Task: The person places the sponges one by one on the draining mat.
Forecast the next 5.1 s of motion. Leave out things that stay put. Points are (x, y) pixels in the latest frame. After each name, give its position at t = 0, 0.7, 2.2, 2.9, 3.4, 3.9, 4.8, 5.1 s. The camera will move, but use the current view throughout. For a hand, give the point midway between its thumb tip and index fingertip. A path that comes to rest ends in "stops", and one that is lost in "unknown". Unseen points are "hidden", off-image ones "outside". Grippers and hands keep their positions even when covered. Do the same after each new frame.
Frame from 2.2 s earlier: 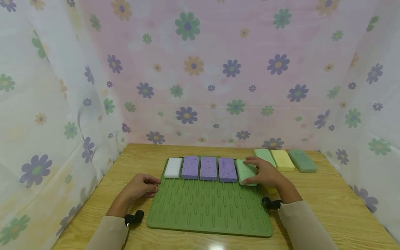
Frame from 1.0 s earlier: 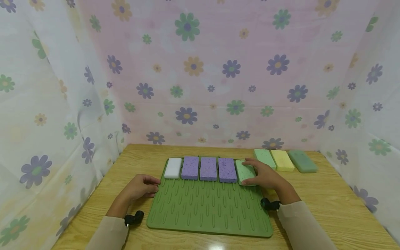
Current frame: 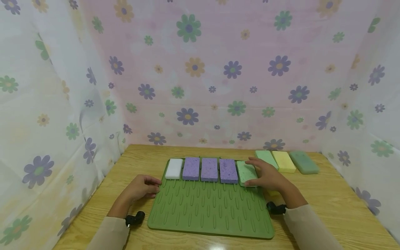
bright yellow sponge: hidden (272, 182) (273, 181) (274, 181) (275, 179) (273, 178) (259, 179) (251, 181)
right hand: (249, 173) (263, 176) (277, 183) (281, 181) (282, 179) (279, 178) (265, 181) (258, 182)

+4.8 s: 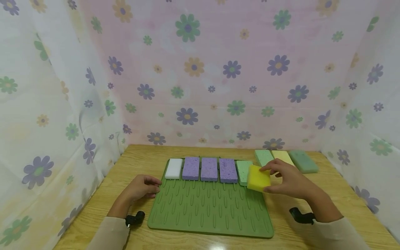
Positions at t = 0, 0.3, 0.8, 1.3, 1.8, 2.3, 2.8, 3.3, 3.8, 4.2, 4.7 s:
bright yellow sponge: (259, 178) (251, 180) (237, 182) (226, 184) (211, 187) (198, 189) (185, 190) (172, 192) (166, 194) stops
right hand: (265, 181) (257, 182) (244, 183) (231, 186) (218, 188) (204, 191) (190, 194) (177, 195) (171, 197) stops

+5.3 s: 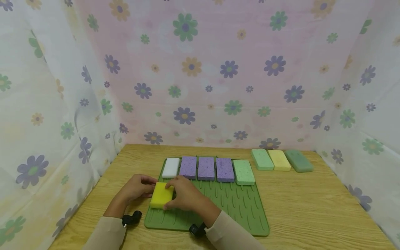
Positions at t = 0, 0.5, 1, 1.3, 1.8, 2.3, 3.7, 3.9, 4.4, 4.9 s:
right hand: (167, 199) (166, 197) (174, 194) (183, 191) (199, 183) (213, 177) (279, 155) (290, 154) (302, 159) (303, 163)

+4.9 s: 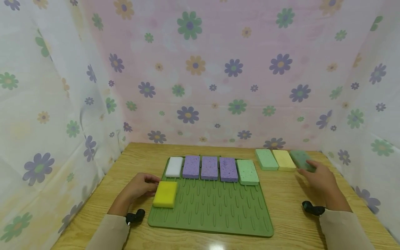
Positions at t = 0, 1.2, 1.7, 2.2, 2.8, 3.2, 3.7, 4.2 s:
dark green sponge: (304, 161) (307, 177) (305, 177) (305, 179) (303, 182) (304, 182) (304, 182) (299, 180)
right hand: (308, 164) (314, 172) (315, 177) (314, 182) (314, 183) (315, 182) (314, 182) (309, 179)

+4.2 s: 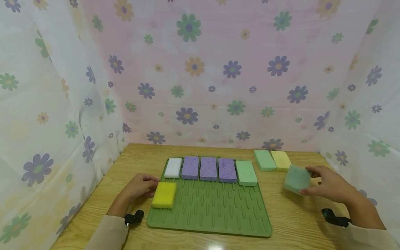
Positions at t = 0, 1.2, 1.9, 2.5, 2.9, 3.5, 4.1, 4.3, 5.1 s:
dark green sponge: (297, 180) (282, 179) (267, 182) (249, 186) (237, 189) (219, 192) (206, 193) (202, 194) (189, 196)
right hand: (307, 179) (292, 179) (274, 182) (256, 185) (244, 188) (225, 191) (212, 192) (208, 193) (196, 195)

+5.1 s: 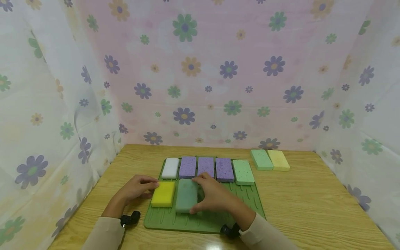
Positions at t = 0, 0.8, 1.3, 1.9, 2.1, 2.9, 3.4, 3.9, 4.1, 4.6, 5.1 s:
right hand: (193, 195) (193, 196) (193, 198) (193, 198) (192, 197) (200, 186) (213, 177) (225, 171) (232, 167) (248, 158) (264, 157)

